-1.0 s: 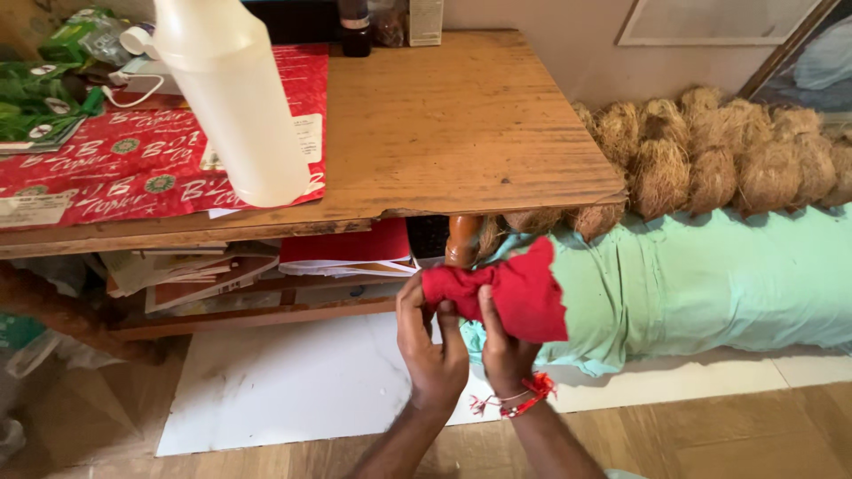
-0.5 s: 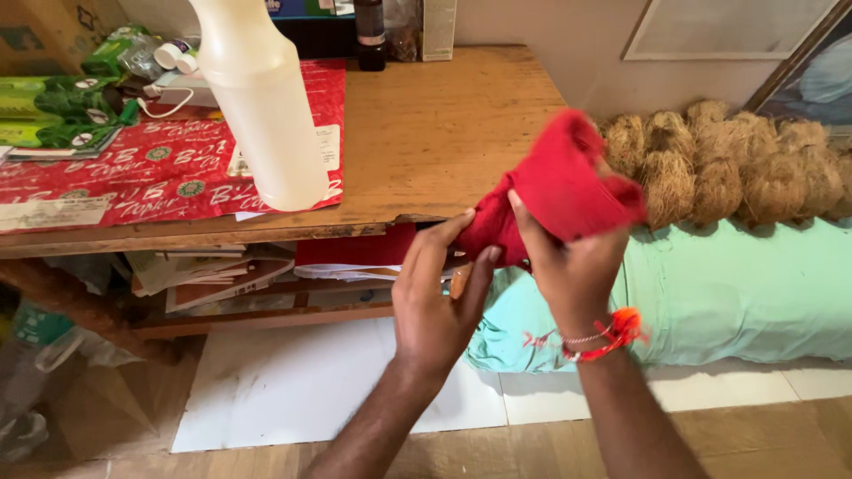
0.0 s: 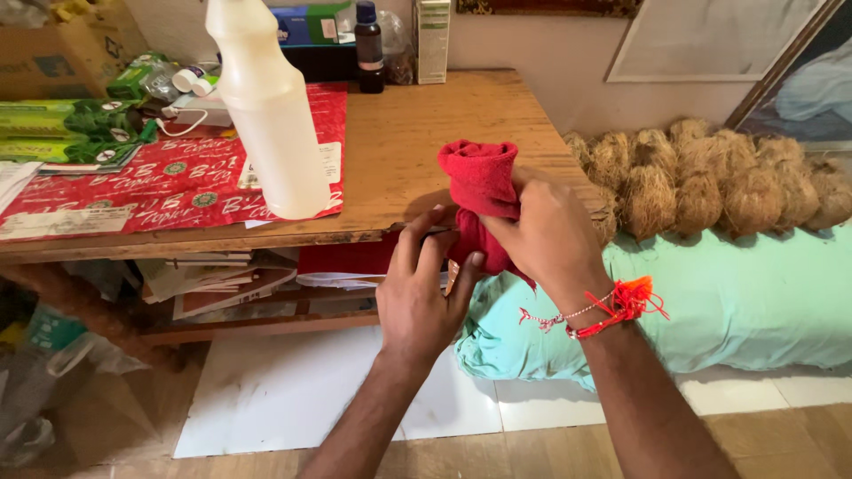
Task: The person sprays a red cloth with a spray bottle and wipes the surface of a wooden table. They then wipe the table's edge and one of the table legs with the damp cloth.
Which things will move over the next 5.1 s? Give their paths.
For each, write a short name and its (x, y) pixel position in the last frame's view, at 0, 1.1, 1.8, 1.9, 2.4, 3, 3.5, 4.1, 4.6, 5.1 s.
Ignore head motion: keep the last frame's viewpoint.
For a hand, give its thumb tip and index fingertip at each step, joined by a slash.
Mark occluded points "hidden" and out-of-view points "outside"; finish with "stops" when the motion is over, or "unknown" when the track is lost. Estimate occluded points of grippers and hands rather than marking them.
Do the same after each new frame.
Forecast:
red cloth: (482, 202) (473, 147) (467, 167) (492, 147) (497, 151) (461, 174) (494, 154) (462, 174) (489, 171) (523, 170)
left hand: (478, 255)/(453, 234) (445, 275)/(433, 246) (444, 274)/(435, 277) (445, 273)/(435, 278) (445, 273)/(436, 279) (446, 271)/(437, 274) (423, 266)/(424, 223) (412, 268)/(419, 222) (410, 249)/(408, 215) (401, 245)/(413, 216)
right hand: (475, 205)/(494, 186) (483, 161)/(489, 122) (488, 175)/(478, 144) (508, 157)/(501, 129) (516, 164)/(510, 133) (497, 184)/(488, 153) (517, 171)/(509, 137) (506, 192)/(492, 153) (535, 185)/(509, 152) (561, 187)/(544, 149)

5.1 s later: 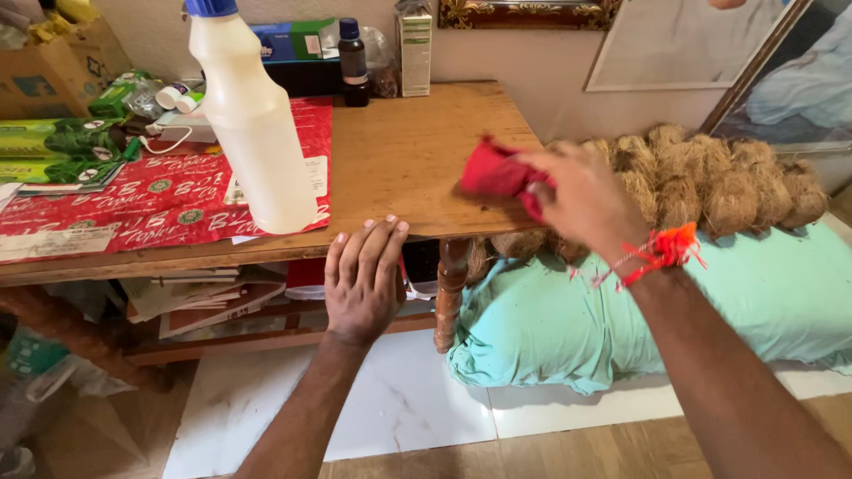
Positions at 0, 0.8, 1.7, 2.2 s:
red cloth: (503, 176) (469, 181) (446, 185) (446, 185)
right hand: (539, 191)/(522, 155) (511, 209)/(498, 176) (478, 204)/(467, 185) (481, 205)/(471, 186)

